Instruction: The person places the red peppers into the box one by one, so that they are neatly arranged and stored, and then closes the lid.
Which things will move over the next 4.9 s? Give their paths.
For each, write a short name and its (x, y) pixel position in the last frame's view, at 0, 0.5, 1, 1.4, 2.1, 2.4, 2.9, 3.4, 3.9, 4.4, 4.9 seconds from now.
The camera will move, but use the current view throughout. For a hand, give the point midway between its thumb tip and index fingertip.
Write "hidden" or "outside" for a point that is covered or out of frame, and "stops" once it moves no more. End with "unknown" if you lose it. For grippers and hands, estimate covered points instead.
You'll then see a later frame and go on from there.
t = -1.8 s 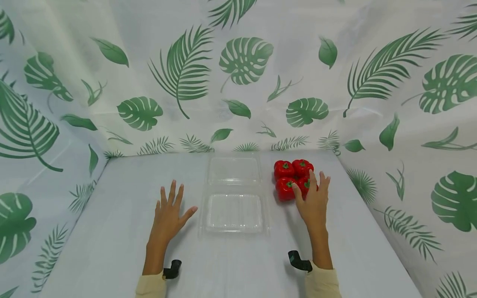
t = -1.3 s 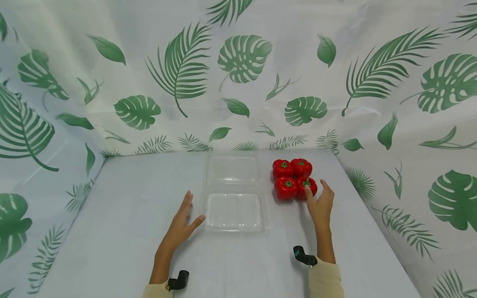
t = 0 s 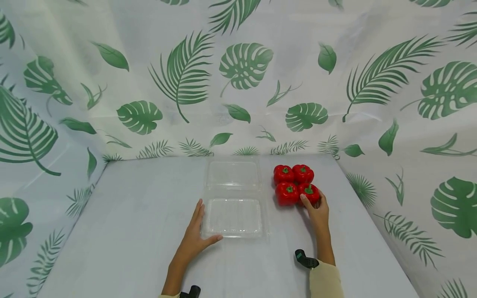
red bell pepper: (309, 194) (313, 195) (321, 194) (309, 190) (254, 193) (243, 194) (234, 198) (228, 202) (220, 203) stops
right hand: (318, 191) (323, 193) (334, 188) (323, 181) (263, 191) (251, 193) (241, 197) (234, 201) (225, 202) (224, 200) (228, 200)

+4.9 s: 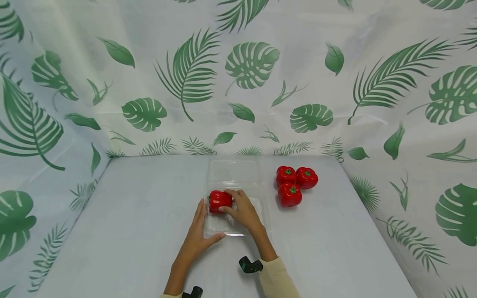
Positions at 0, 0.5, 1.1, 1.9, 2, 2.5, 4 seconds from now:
red bell pepper: (290, 195) (290, 195) (290, 195) (290, 195) (290, 195) (289, 194) (279, 187)
right hand: (230, 199) (230, 198) (236, 196) (289, 177) (298, 179) (298, 190) (287, 186)

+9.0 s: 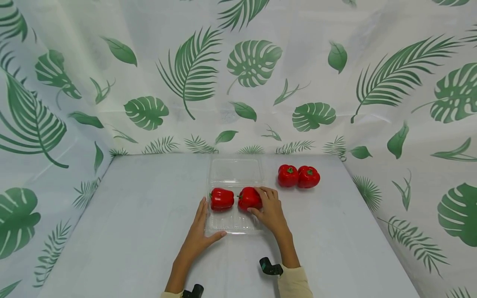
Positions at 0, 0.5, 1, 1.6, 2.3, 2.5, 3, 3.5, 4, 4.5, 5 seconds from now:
red bell pepper: (309, 176) (309, 176) (309, 176) (309, 176) (309, 176) (309, 176) (311, 177) (317, 180) (318, 186) (308, 188) (299, 185)
right hand: (260, 198) (259, 198) (259, 198) (281, 183) (322, 176) (319, 175) (322, 175) (325, 179) (329, 184) (322, 182) (310, 182)

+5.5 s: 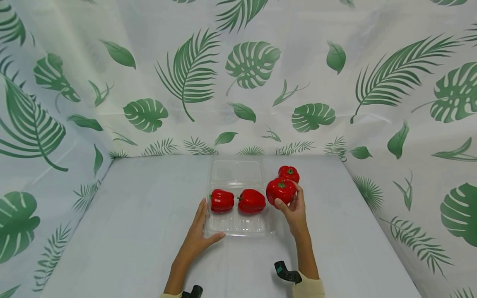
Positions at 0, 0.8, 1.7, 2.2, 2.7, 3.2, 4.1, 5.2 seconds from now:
red bell pepper: (281, 192) (260, 201) (232, 214) (225, 216) stops
right hand: (289, 190) (268, 199) (239, 212) (232, 214) stops

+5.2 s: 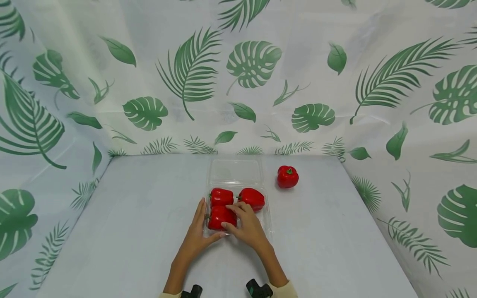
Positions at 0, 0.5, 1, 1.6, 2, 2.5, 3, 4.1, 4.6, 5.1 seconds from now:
red bell pepper: (288, 176) (288, 176) (288, 176) (288, 176) (288, 176) (288, 176) (288, 176) (291, 178) (294, 181) (292, 186)
right hand: (233, 215) (234, 216) (233, 216) (247, 207) (268, 194) (300, 182) (298, 180) (301, 178) (303, 181) (303, 183)

